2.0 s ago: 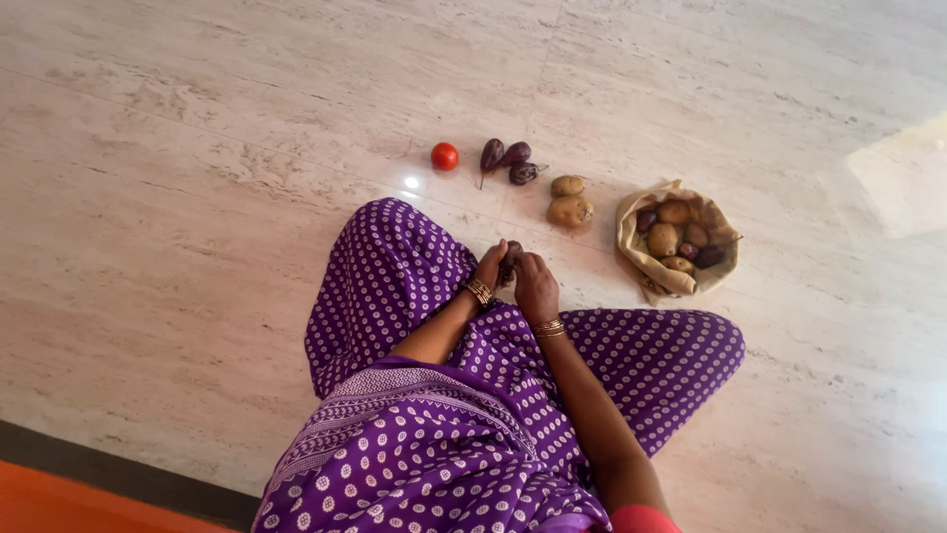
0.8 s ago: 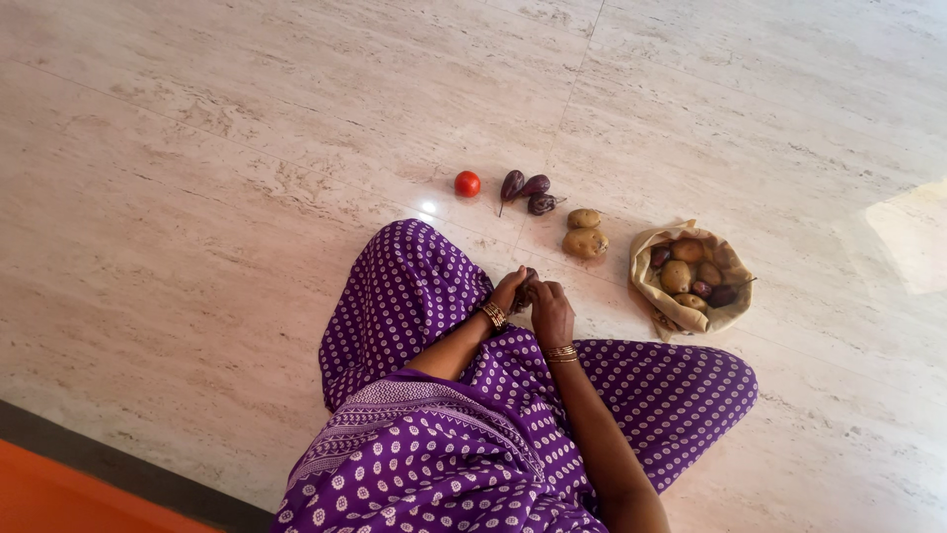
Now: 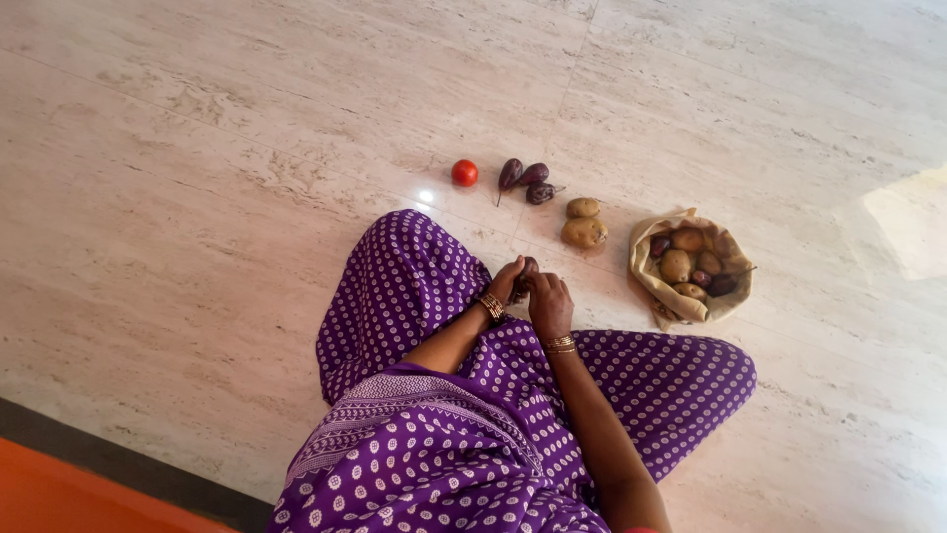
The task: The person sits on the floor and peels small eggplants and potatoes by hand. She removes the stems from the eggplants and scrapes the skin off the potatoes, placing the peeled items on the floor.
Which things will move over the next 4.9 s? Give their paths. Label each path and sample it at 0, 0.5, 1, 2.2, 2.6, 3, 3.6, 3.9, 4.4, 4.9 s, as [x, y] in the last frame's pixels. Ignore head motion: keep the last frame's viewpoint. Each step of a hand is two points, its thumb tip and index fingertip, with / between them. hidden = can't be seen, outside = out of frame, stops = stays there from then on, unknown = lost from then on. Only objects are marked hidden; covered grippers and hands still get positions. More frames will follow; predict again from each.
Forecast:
right hand: [530, 282]/[532, 274] [543, 275]/[542, 268] [541, 279]/[537, 270] [540, 285]/[535, 272] [547, 284]/[542, 272] [549, 285]/[544, 272] [549, 285]/[543, 272] [550, 282]/[544, 271] [541, 286]/[539, 278] [541, 284]/[537, 278]

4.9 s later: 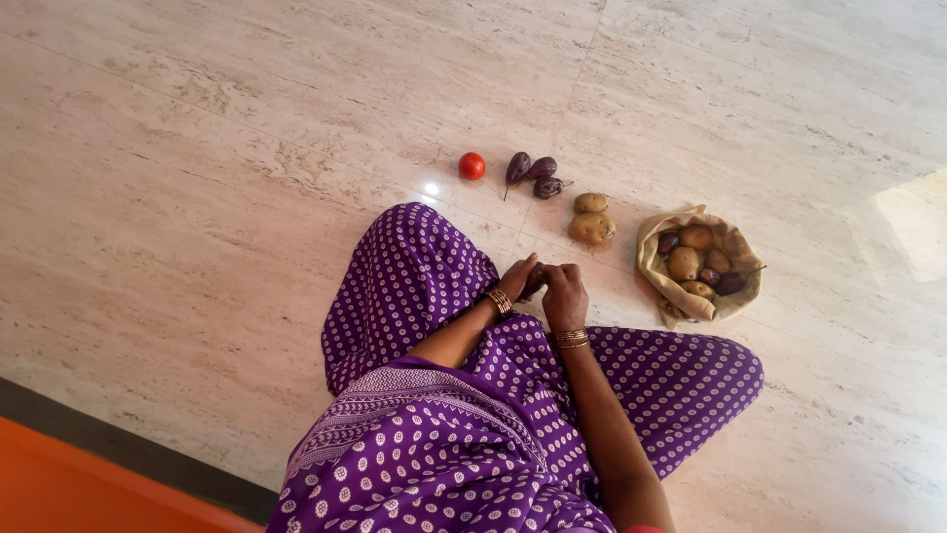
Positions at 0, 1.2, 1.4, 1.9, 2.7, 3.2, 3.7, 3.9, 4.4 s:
left hand: [534, 250]/[538, 279] [530, 254]/[537, 277] [526, 253]/[536, 277] [527, 249]/[528, 262] [522, 251]/[531, 275] [530, 259]/[538, 267] [526, 257]/[538, 271] stops
right hand: [549, 276]/[546, 269] [546, 275]/[547, 271] [542, 280]/[541, 275] [532, 290]/[526, 286] [540, 283]/[537, 279] [553, 275]/[548, 269] [551, 275]/[545, 269] [544, 281]/[539, 273] [536, 285]/[532, 277]

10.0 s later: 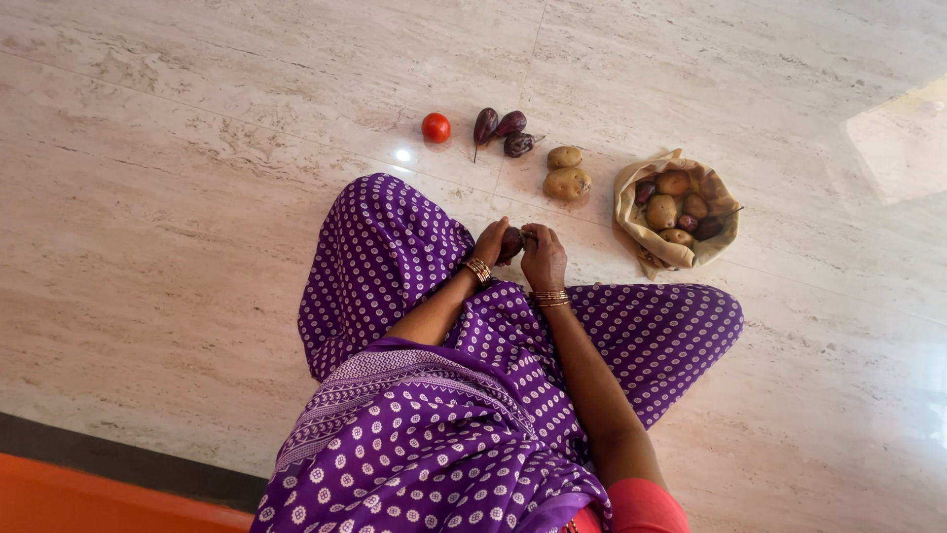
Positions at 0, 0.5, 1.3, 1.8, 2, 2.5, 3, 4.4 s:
right hand: [529, 235]/[527, 228] [528, 235]/[525, 228] [522, 241]/[518, 234] [520, 241]/[518, 231] [530, 235]/[529, 227] [534, 235]/[534, 227] [525, 235]/[523, 230] [513, 249]/[506, 241]

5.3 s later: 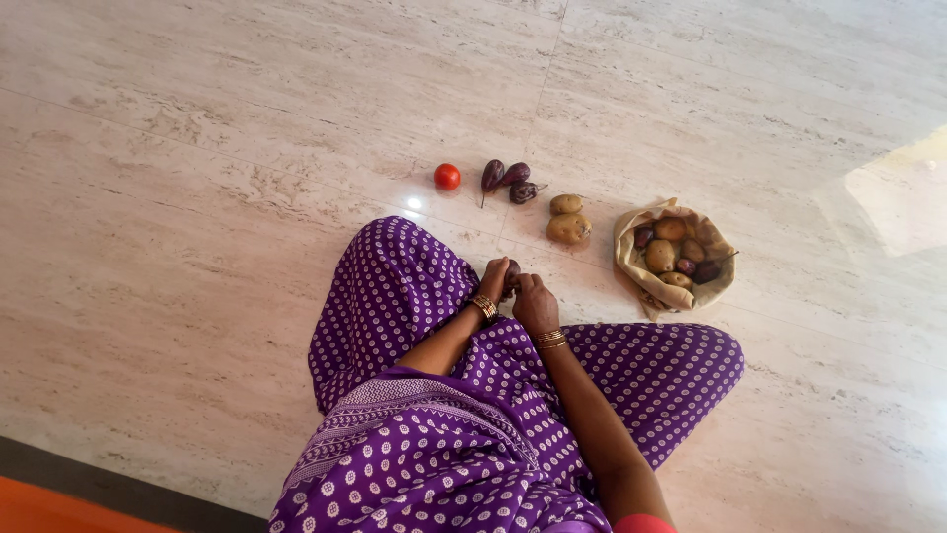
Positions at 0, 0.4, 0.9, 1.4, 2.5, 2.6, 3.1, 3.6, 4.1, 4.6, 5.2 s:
small purple eggplant: [512, 274] [511, 274] [512, 275] [514, 278] [511, 277] [510, 278] [500, 198] [507, 190] stops
round brown potato: [658, 256] [658, 256] [658, 256] [658, 256] [658, 256] [658, 256] [658, 256] [658, 256] [658, 256] [665, 259] [533, 260]
small dark green scrubbing piece: hidden hidden hidden hidden hidden hidden [539, 269] [544, 265] hidden hidden [566, 259]
left hand: [506, 253]/[511, 272] [505, 254]/[512, 270] [507, 254]/[511, 276] [511, 256]/[515, 276] [499, 257]/[512, 277] [501, 256]/[515, 280] [517, 202]/[495, 185] [526, 192]/[510, 171] [656, 254]/[672, 242] [655, 275]/[669, 244] [524, 237]/[538, 255]
right hand: [521, 290]/[518, 281] [520, 289]/[519, 282] [522, 286]/[522, 279] [527, 280]/[528, 273] [522, 284]/[523, 276] [527, 280]/[527, 272] [539, 269]/[538, 259] [544, 266]/[542, 257] [516, 284]/[523, 269] [516, 285]/[519, 277] [567, 259]/[568, 250]

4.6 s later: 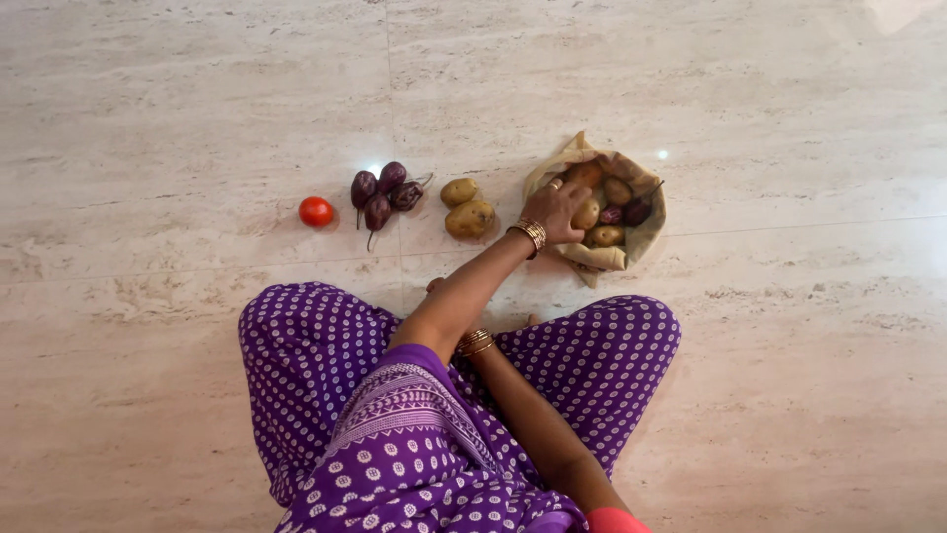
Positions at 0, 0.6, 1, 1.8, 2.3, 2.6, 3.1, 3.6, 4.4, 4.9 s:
round brown potato: [583, 212] [433, 277] [430, 267] [427, 294] [423, 296] [426, 296] [423, 292] [428, 292] [417, 291] [422, 286]
small dark green scrubbing piece: hidden [459, 273] [423, 297] hidden hidden hidden hidden [443, 280] [436, 284] [432, 286]
left hand: [577, 235]/[583, 194] [409, 262]/[437, 269] [405, 254]/[435, 261] [406, 275]/[436, 281] [402, 278]/[434, 283] [406, 280]/[435, 283] [401, 273]/[430, 283] [411, 278]/[430, 277] [398, 273]/[418, 272] [404, 271]/[416, 264]
right hand: [433, 301]/[434, 289] [460, 272]/[457, 264] [430, 297]/[424, 292] [437, 306]/[424, 297] [437, 301]/[427, 289] [435, 300]/[427, 289] [431, 305]/[421, 292] [447, 283]/[441, 274] [431, 297]/[421, 289] [434, 286]/[432, 281]

